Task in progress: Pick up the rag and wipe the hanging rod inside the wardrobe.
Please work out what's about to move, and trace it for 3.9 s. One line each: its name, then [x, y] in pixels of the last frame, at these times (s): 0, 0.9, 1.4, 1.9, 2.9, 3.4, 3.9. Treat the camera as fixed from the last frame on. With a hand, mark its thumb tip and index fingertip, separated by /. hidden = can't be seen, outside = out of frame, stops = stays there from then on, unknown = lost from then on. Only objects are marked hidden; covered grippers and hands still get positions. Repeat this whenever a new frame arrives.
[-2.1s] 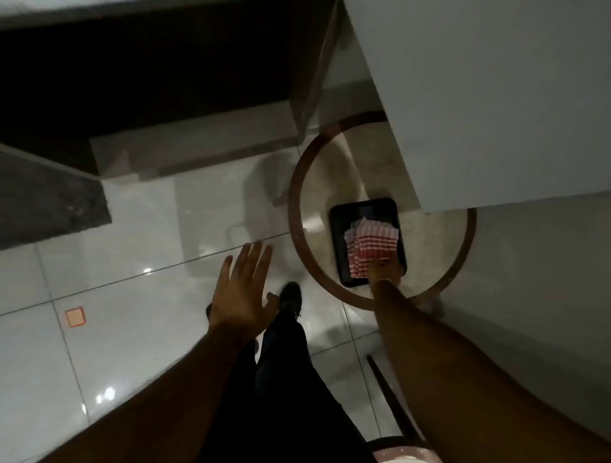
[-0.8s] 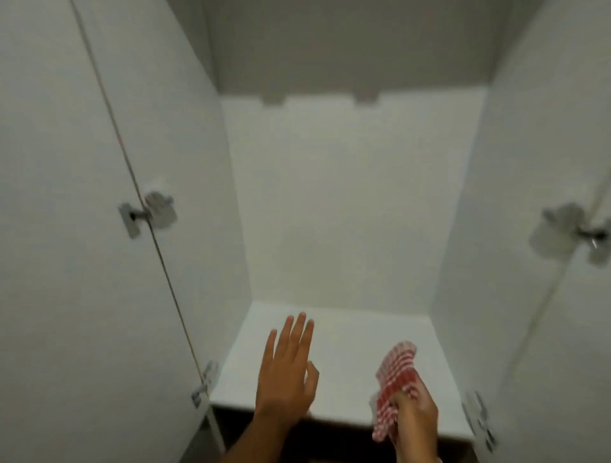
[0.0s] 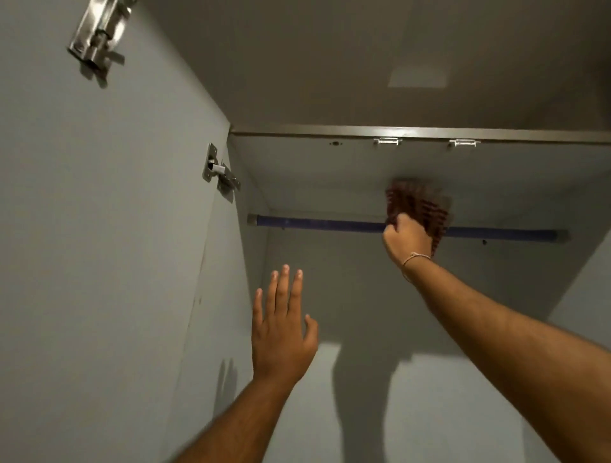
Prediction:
red and white checked rag: [418, 208] [336, 234] [311, 223] [322, 231] [504, 241] [515, 236] [522, 297]
left hand: [308, 316]/[292, 271] [272, 235]/[253, 208] [270, 236]/[257, 209] [316, 231]/[312, 205] [352, 240]/[351, 225] [353, 247]/[352, 227] [359, 264]/[358, 226]
right hand: [392, 231]/[394, 232] [333, 232]/[335, 215] [269, 226]/[271, 211] [329, 230]/[329, 209] [498, 243]/[507, 226] [532, 253]/[523, 224] [531, 292]/[531, 285]

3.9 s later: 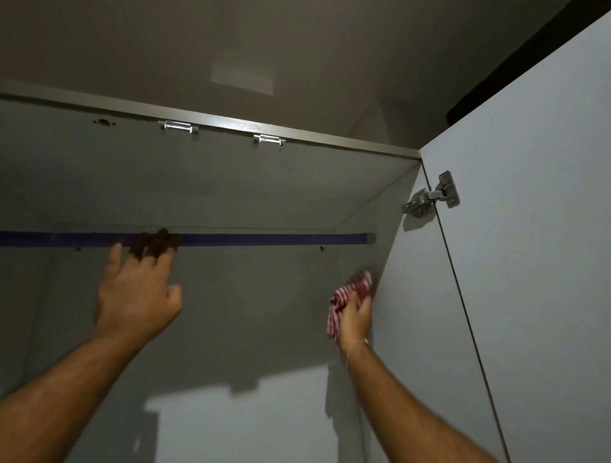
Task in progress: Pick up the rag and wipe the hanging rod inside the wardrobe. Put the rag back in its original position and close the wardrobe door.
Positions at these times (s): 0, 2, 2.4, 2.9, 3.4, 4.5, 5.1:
wardrobe door with lock, white inside and brown outside: [535, 258] [535, 258] [535, 258] [535, 258] [535, 258] [535, 258] [593, 336]

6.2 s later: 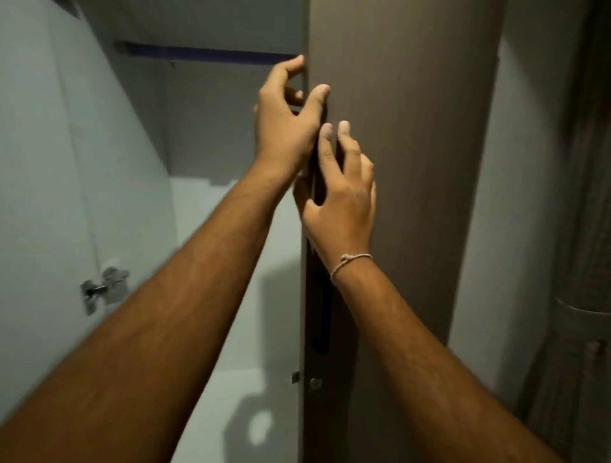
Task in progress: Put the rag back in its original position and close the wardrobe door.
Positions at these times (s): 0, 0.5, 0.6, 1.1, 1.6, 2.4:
wardrobe door with lock, white inside and brown outside: [396, 210] [320, 106] hidden hidden hidden [385, 192]
wardrobe door with slide bolts, white inside and brown outside: [38, 210] [38, 210] [38, 210] outside outside [173, 197]
right hand: [305, 182]/[332, 127] [301, 170]/[316, 129] unknown

